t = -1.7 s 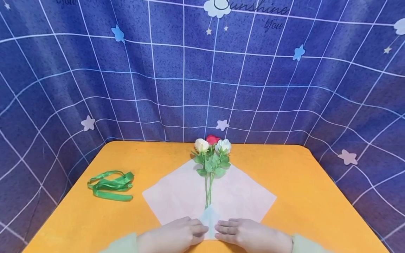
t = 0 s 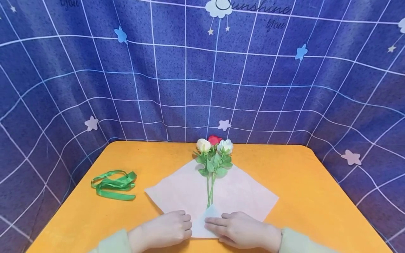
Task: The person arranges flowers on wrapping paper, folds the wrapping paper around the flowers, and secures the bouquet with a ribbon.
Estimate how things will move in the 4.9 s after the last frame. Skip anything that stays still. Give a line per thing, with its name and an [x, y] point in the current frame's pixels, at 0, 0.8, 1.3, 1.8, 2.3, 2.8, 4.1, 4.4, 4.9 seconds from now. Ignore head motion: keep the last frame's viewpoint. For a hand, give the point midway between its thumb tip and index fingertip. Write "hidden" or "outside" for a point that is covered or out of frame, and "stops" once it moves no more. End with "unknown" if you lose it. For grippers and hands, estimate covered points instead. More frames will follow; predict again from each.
pale pink wrapping paper: [212, 200] [225, 197] [226, 196] [228, 197] stops
left hand: [181, 232] [207, 228] [214, 225] [215, 236] [214, 242] [205, 221] [201, 170] [198, 162] [200, 170]
right hand: [208, 234] [210, 239] [216, 240] [228, 234] [222, 239] [223, 245] stops

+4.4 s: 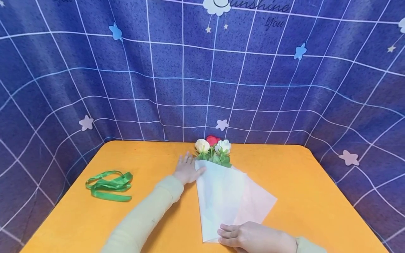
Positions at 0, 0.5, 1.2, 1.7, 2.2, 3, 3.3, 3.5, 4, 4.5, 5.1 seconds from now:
pale pink wrapping paper: [227, 200] [227, 199] [227, 200] [227, 199] [229, 200] [227, 198] [225, 197] [222, 196] [213, 195] [211, 195] [208, 195]
left hand: [196, 163] [197, 171] [211, 221] [212, 227] [210, 231] [209, 247] [213, 252] [213, 251] [211, 250] stops
right hand: [220, 246] [221, 249] [223, 252] [236, 216] [263, 193] [256, 178] [250, 171] [243, 168] [218, 167] [207, 172] [200, 194]

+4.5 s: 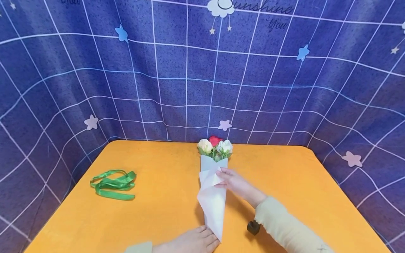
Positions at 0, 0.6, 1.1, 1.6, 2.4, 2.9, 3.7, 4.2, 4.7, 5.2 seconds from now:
left hand: [213, 248] [211, 250] outside [217, 249] [216, 251] [215, 250] [217, 250] [216, 245] [216, 237] [214, 236]
right hand: [210, 172] [203, 194] [203, 212] [203, 211] [212, 209] [215, 188] unknown

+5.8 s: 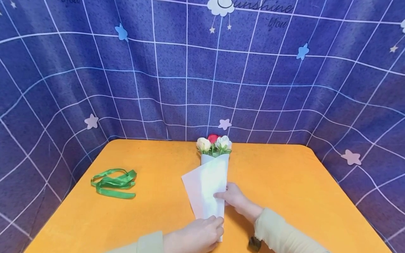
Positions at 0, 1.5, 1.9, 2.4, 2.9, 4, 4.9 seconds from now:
pale pink wrapping paper: [209, 192] [253, 191] [259, 193] [258, 194] [257, 195] [260, 197] [260, 197]
bunch of three roses: [214, 147] [248, 143] [254, 149] stops
left hand: [214, 238] [253, 234] [256, 234] [256, 236] [257, 235] [225, 198] [155, 178]
right hand: [211, 193] [252, 189] [260, 193] [263, 191] [247, 186] [245, 190] [245, 190]

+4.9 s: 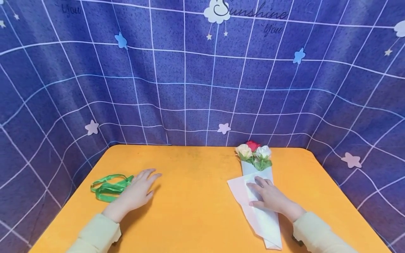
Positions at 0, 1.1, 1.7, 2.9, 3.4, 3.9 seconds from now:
green satin ribbon: [113, 188] [116, 190] [127, 188] [189, 166] [209, 169] [223, 172]
left hand: [154, 182] [124, 185] [135, 180] [186, 161] [206, 164] [219, 166]
right hand: [244, 194] [245, 194] [245, 194] [243, 194] [237, 182] [230, 170]

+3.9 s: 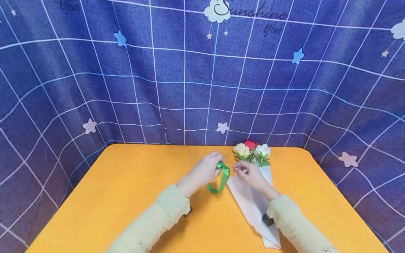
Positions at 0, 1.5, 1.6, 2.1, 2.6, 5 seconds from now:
green satin ribbon: [223, 171] [211, 173] [209, 174] [206, 182] [207, 179] [205, 186]
left hand: [218, 166] [199, 173] [197, 175] [188, 173] [163, 172] [127, 180]
right hand: [229, 169] [248, 169] [252, 169] [263, 171] [273, 175] [289, 180]

